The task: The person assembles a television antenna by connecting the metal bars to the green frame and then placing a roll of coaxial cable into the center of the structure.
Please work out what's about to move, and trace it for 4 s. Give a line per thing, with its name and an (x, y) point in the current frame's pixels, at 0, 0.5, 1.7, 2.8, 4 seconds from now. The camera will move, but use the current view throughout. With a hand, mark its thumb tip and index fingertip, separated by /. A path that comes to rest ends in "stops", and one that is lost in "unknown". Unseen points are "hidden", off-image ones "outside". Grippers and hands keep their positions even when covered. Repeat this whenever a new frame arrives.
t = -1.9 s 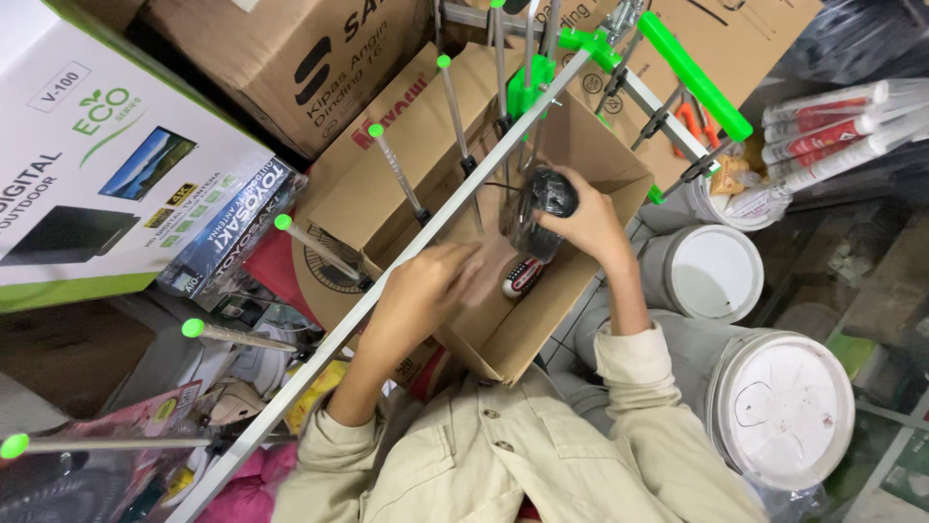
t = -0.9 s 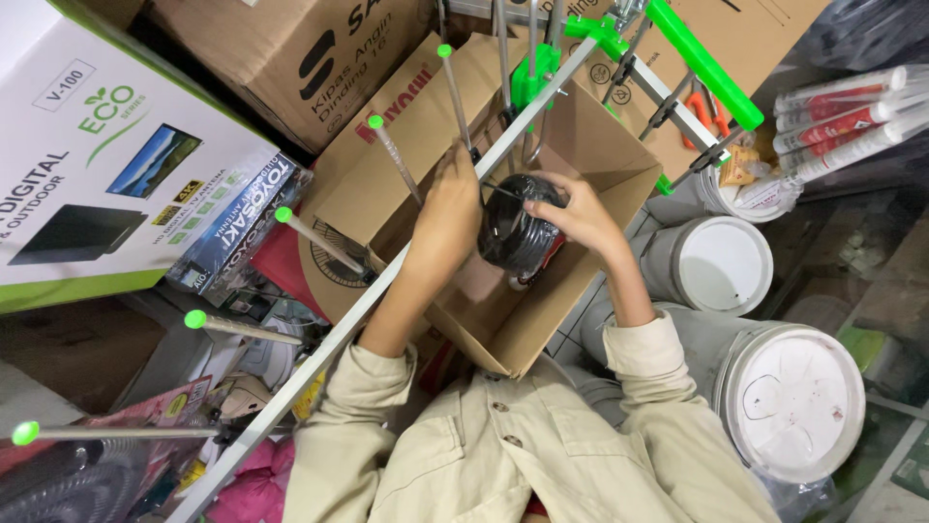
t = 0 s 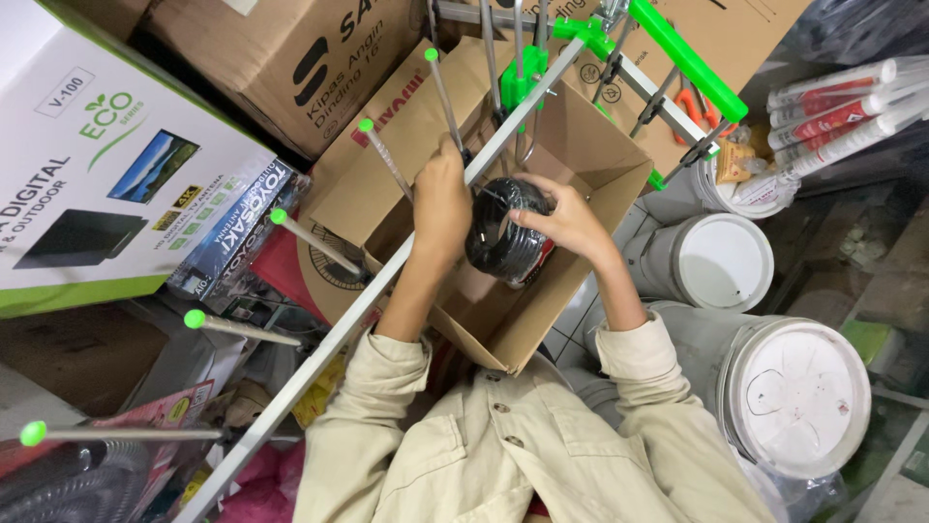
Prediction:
black coaxial cable roll: (508, 230) (509, 219) (500, 214) (490, 225) (492, 220)
left hand: (449, 176)/(450, 149) (461, 190)/(465, 129) (482, 180)/(478, 174) (487, 181)/(479, 177) (491, 181)/(476, 173)
right hand: (513, 218)/(514, 181) (498, 218)/(513, 176) (529, 187)/(524, 183) (525, 174)/(515, 177) (509, 197)/(512, 189)

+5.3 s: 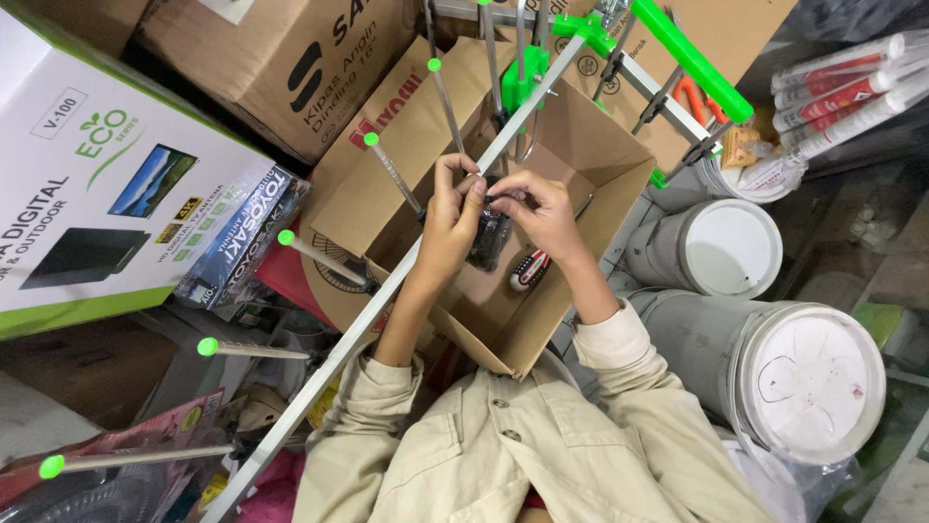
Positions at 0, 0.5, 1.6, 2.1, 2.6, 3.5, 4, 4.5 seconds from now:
black coaxial cable roll: (489, 227) (496, 222) (499, 214) (498, 214) (497, 215) (494, 211) (492, 209) (520, 166)
left hand: (481, 181)/(473, 170) (492, 188)/(501, 165) (490, 172)/(494, 157) (489, 172)/(489, 159) (494, 172)/(492, 159) (483, 175)/(482, 159) (475, 168)/(473, 156) (456, 150)/(456, 141)
right hand: (494, 202)/(498, 188) (514, 178)/(519, 174) (513, 154)/(512, 155) (506, 169)/(507, 163) (513, 167)/(513, 164) (512, 214)/(500, 157) (512, 210)/(495, 164) (533, 139)/(523, 101)

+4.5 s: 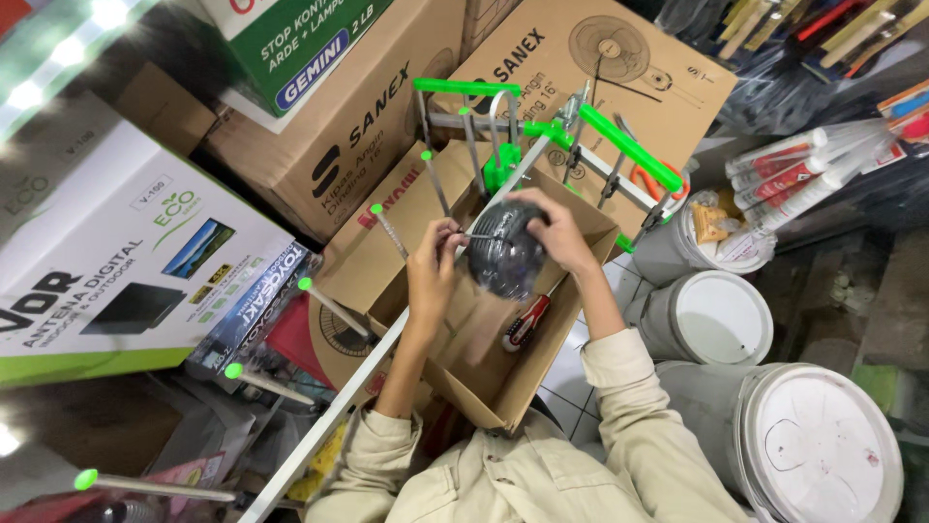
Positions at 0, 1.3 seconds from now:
right hand: (518, 226)/(509, 197) (458, 228)/(456, 223)

